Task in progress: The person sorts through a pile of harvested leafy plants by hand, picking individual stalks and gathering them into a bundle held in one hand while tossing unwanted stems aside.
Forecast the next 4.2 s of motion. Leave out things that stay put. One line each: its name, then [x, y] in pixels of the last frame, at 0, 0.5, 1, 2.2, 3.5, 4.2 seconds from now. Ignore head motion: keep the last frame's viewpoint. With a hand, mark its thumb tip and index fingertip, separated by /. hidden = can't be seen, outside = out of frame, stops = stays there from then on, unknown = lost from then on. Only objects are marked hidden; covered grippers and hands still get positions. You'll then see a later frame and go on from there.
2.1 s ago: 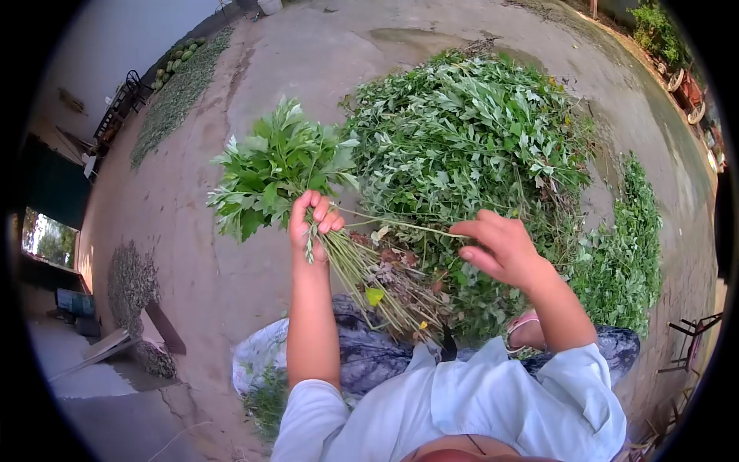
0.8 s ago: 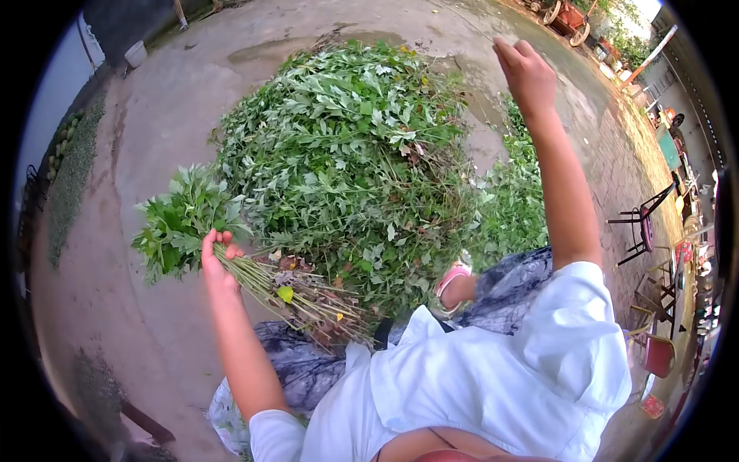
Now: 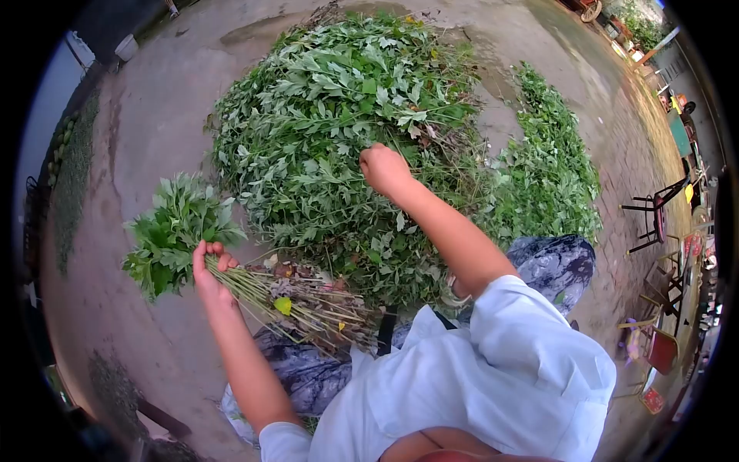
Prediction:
tangle of grassy weeds: hidden hidden hidden outside outside [488, 18]
right hand: [365, 165]/[367, 163] [363, 222]/[364, 217] [379, 148]/[387, 147] unknown

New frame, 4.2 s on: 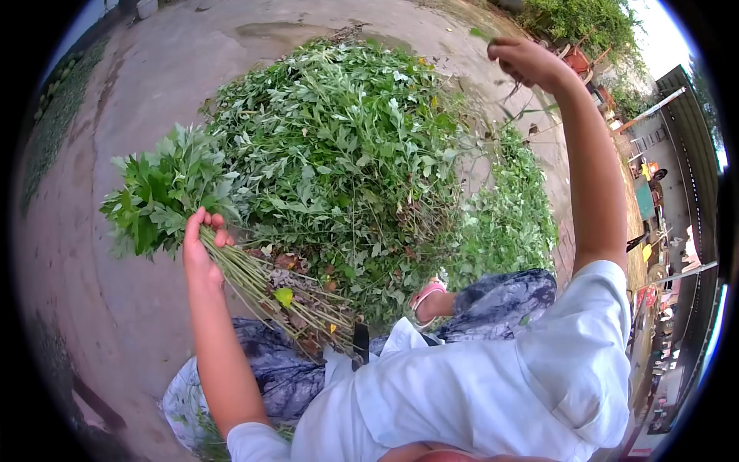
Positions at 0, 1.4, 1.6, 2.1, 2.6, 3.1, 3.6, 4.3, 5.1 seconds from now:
bundle of leafy stalks: [201, 224] [206, 216] [212, 207] [216, 202] [231, 192] [234, 185] [220, 203] [278, 182] [315, 171]
tangle of grassy weeds: [514, 83] [511, 25] [513, 10] outside outside outside hidden hidden hidden
left hand: [199, 209]/[203, 220] [209, 204]/[214, 216] [220, 192]/[225, 205] [223, 185]/[239, 210] [251, 193]/[264, 174] [247, 176]/[259, 166] [230, 196]/[246, 182] [305, 182]/[309, 169] [348, 172]/[349, 164]
right hand: [503, 36]/[502, 47] [527, 9]/[501, 1] outside outside outside unknown

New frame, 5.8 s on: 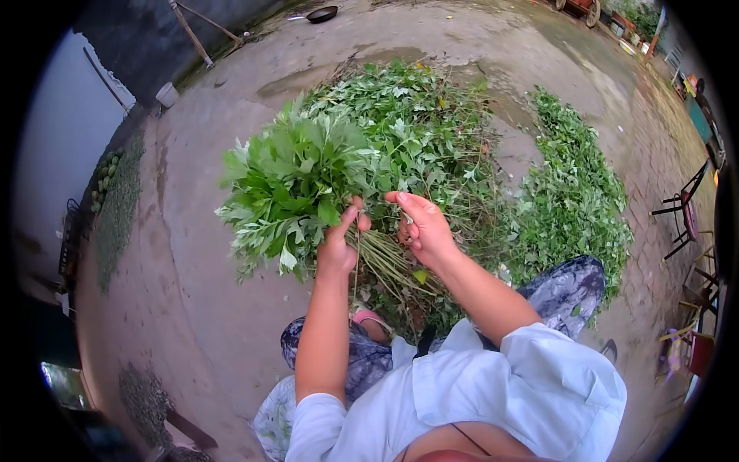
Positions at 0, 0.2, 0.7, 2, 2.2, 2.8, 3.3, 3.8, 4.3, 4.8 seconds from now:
bundle of leafy stalks: [331, 213] [337, 210] [310, 214] [317, 218] [314, 221] [294, 233] [297, 222] [301, 230] [293, 236] [291, 242]
leafy green stalk: hidden hidden hidden hidden hidden [391, 160] [378, 166] [341, 220] hidden hidden
thin foxtail grass stem: hidden hidden hidden hidden hidden hidden hidden hidden [411, 146] [520, 81]
left hand: [351, 209]/[351, 199] [360, 212]/[361, 199] [313, 205]/[324, 210] [326, 207]/[335, 209] [323, 208]/[335, 203] [302, 221]/[306, 233] [303, 211]/[313, 215] [301, 221]/[314, 224] [296, 224]/[304, 231] [291, 230]/[301, 227]
right hand: [404, 196]/[391, 196] [396, 184]/[385, 181] [384, 195]/[385, 197] [379, 218]/[376, 208] [369, 195]/[372, 173] [418, 173]/[421, 166] [400, 177]/[395, 168] [368, 224]/[363, 219] [414, 136]/[410, 140] [558, 80]/[552, 76]

